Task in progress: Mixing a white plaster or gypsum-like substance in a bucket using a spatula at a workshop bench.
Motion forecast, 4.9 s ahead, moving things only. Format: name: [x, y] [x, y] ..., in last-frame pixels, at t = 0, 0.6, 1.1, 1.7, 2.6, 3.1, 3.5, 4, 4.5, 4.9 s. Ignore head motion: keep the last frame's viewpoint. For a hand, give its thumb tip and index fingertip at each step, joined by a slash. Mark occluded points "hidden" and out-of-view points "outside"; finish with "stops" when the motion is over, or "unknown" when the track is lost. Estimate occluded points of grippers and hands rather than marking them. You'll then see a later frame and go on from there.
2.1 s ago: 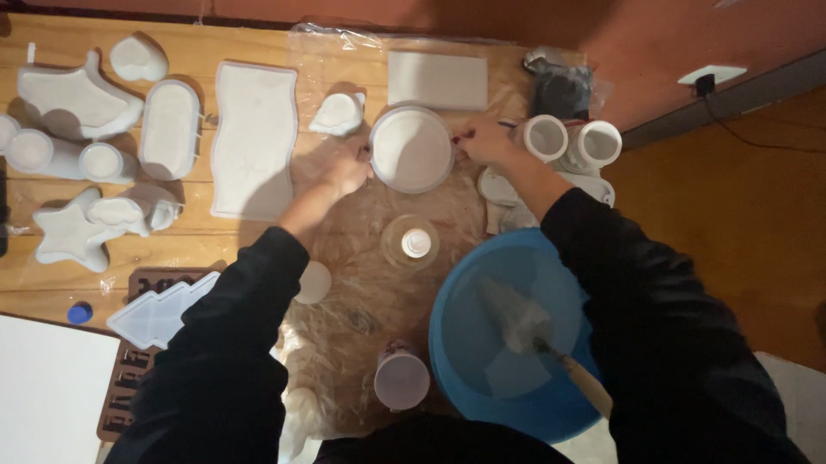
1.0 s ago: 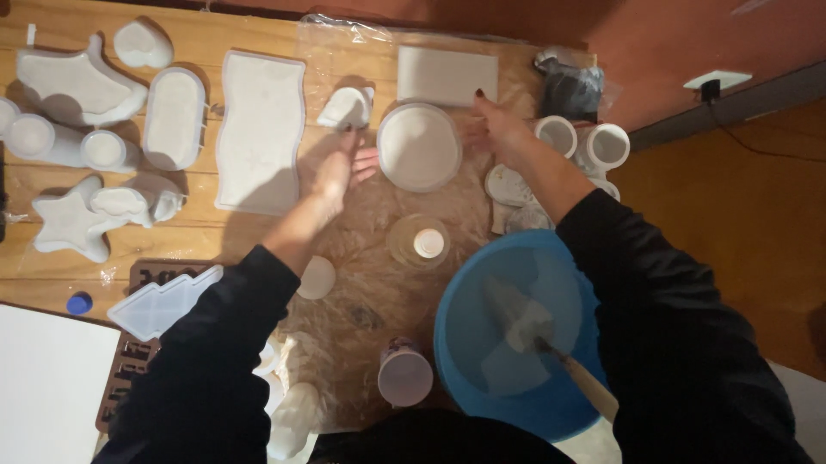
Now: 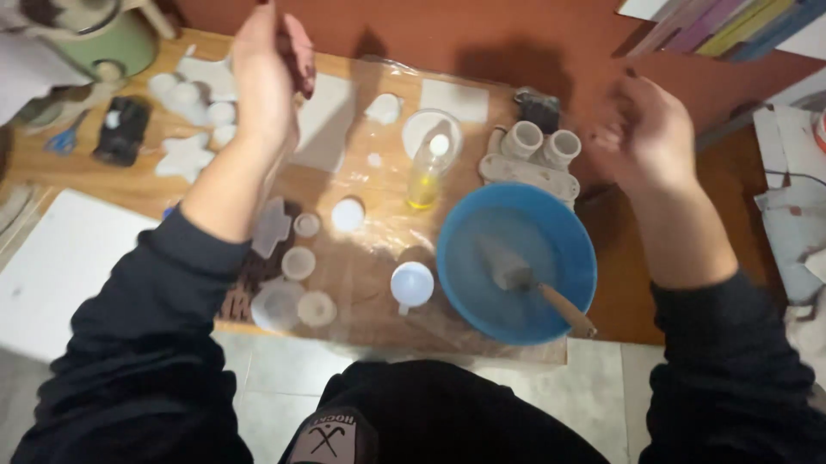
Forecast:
translucent tree mold stacked with brown bar mold: [270, 229] [270, 229] [270, 229] [270, 229] [270, 229] [270, 229] [232, 167] [235, 167] [84, 153] [185, 213]
brown alphabet silicone mold: [252, 277] [252, 277] [252, 277] [252, 277] [252, 277] [252, 277] [252, 277] [237, 208] [206, 169] [157, 161]
left hand: [256, 4]/[294, 48] outside outside outside outside [49, 230]/[44, 237] [204, 183]/[198, 142] [218, 179]/[230, 166] [77, 174]/[89, 159] [187, 214]/[193, 210]
right hand: [630, 81]/[615, 97] [438, 349]/[452, 364] [277, 437]/[295, 441] [172, 280]/[180, 288] [84, 263]/[81, 270] [137, 278]/[132, 280] [221, 274]/[220, 275] [248, 257]/[249, 259] [239, 237]/[239, 227] [212, 223]/[213, 201]

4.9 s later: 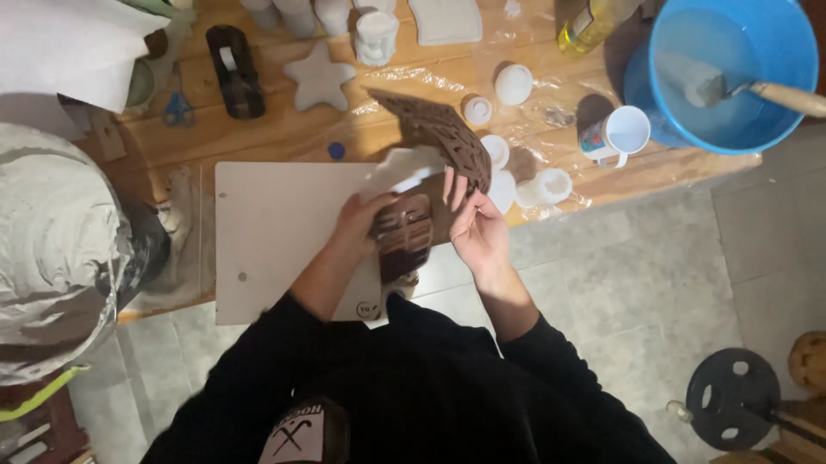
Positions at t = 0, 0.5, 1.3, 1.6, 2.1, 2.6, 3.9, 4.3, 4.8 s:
translucent tree mold stacked with brown bar mold: [404, 193] [447, 89] [429, 79] stops
brown alphabet silicone mold: [441, 133] [432, 158] [419, 161] stops
white plastic mug with colorful print: [617, 134] [617, 134] [617, 134] [617, 134] [604, 129] [737, 71] [745, 122] [771, 139] outside
left hand: [393, 194]/[388, 187] [397, 129]/[415, 131] [327, 235]/[330, 220] [282, 256]/[289, 246] [277, 242]/[287, 233] [283, 249]/[289, 239] [297, 243]/[303, 237] [298, 239]/[303, 231] [300, 269]/[301, 257]
right hand: [477, 196]/[458, 168] [455, 237]/[442, 234] [509, 247]/[502, 247] [622, 173]/[624, 175] [594, 157]/[590, 154] [716, 103]/[716, 100] [761, 137]/[743, 150] [764, 166]/[751, 173] [807, 87]/[800, 87]

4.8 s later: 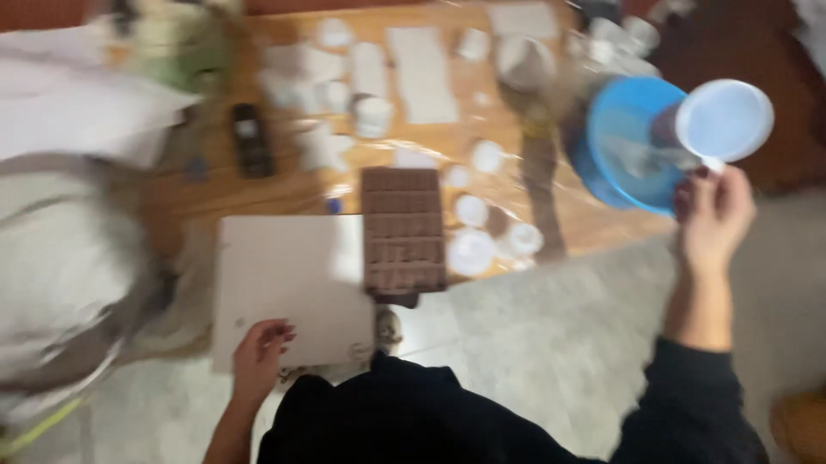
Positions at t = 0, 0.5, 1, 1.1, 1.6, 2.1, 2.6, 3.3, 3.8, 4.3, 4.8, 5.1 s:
white plastic mug with colorful print: [716, 122] [382, 73] [164, 267] [161, 265] [188, 255] [204, 202] [632, 200] [586, 160] stops
plaster bucket with green handle: [67, 264] [67, 264] [67, 264] [67, 264] [67, 264] [67, 264] [67, 264] [67, 264] [67, 264] [55, 348] [48, 342] [39, 361]
blue-handled mixing spatula: hidden [159, 366] [159, 366] [159, 366] [159, 366] [159, 366] [159, 366] [159, 366] [159, 366] [170, 348] [143, 343] [133, 315]
left hand: [281, 335]/[283, 323] [228, 429]/[228, 418] outside outside outside [115, 462]/[124, 449] [198, 417]/[203, 428] [253, 459]/outside outside outside outside outside
right hand: [702, 174]/[697, 174] [402, 154]/[406, 157] [134, 332]/[126, 331] [127, 332]/[120, 328] [138, 321]/[136, 318] [142, 289]/[141, 299] [601, 269]/[593, 273] [594, 187]/[596, 188] [220, 322]/[201, 320] [167, 360]/[177, 353] [148, 350]/[144, 334] [142, 342]/[150, 333]

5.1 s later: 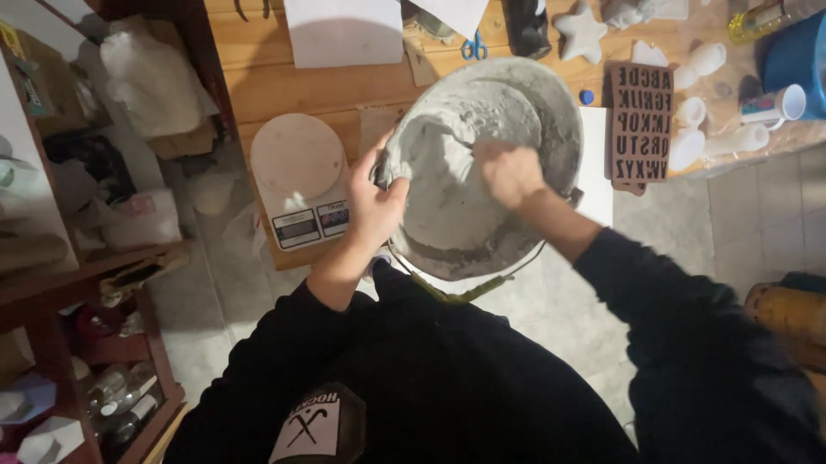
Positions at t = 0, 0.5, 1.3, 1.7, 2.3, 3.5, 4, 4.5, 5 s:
plaster bucket with green handle: [480, 168] [483, 166] [496, 171] [505, 176] [512, 181] [500, 168] [502, 176] [506, 176] [510, 172]
blue-handled mixing spatula: [462, 143] [440, 190] [459, 203] [460, 203] [498, 144] [537, 178] [496, 161] [457, 188] [442, 217]
left hand: [400, 176]/[397, 130] [399, 172]/[398, 126] [409, 176]/[412, 133] [418, 179]/[424, 133] [431, 184]/[445, 136] [430, 180]/[441, 129] [433, 186]/[446, 137] [429, 188]/[445, 136] [432, 179]/[443, 132]
right hand: [488, 175]/[488, 168] [472, 205]/[457, 180] [483, 220]/[477, 195] [491, 224]/[482, 201] [506, 160]/[496, 135] [545, 204]/[532, 174] [504, 184]/[494, 153] [468, 201]/[458, 184] [447, 227]/[443, 207]

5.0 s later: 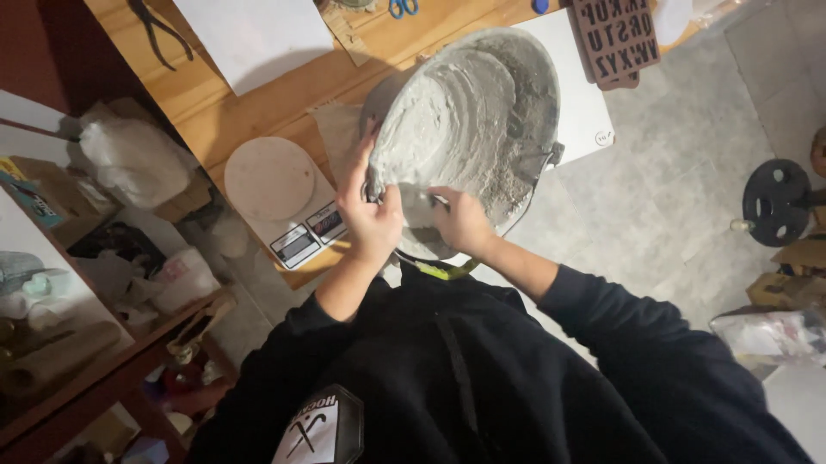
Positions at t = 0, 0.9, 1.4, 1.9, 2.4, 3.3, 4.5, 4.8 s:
blue-handled mixing spatula: [431, 197] [424, 181] [453, 144] [428, 167] [404, 146] [428, 128] [431, 189] [438, 202]
left hand: [385, 179]/[372, 130] [375, 180]/[365, 136] [375, 181]/[365, 136] [371, 181]/[361, 134] [371, 183]/[359, 139] [364, 179]/[352, 135] [370, 176]/[358, 133] [372, 172]/[361, 128]
right hand: [440, 206]/[429, 186] [459, 208]/[441, 171] [460, 168]/[446, 133] [450, 182]/[429, 150] [419, 163]/[408, 141] [440, 147]/[437, 124] [463, 217]/[438, 182] [465, 231]/[454, 208]

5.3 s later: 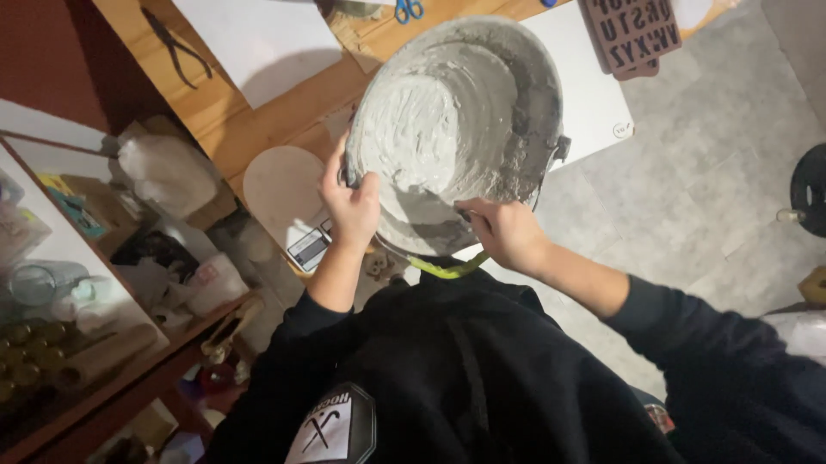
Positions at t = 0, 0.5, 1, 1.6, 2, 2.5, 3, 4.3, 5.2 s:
plaster bucket with green handle: [454, 135] [455, 130] [455, 123] [430, 123] [437, 133] [435, 133] [439, 135] [452, 140] [455, 144]
blue-handled mixing spatula: [445, 204] [416, 181] [414, 216] [384, 200] [398, 129] [414, 148] [395, 175] [400, 175] [429, 182]
left hand: [367, 173]/[352, 129] [365, 168]/[352, 126] [366, 167]/[347, 125] [335, 158]/[324, 127] [347, 158]/[328, 123] [345, 163]/[328, 127] [346, 164]/[332, 130] [362, 171]/[351, 131] [363, 171]/[352, 131]
right hand: [473, 220]/[460, 204] [460, 215]/[442, 193] [456, 240]/[439, 217] [418, 222]/[406, 211] [428, 148]/[415, 133] [425, 165]/[415, 165] [405, 174]/[408, 180] [418, 179]/[416, 171] [448, 193]/[437, 185]

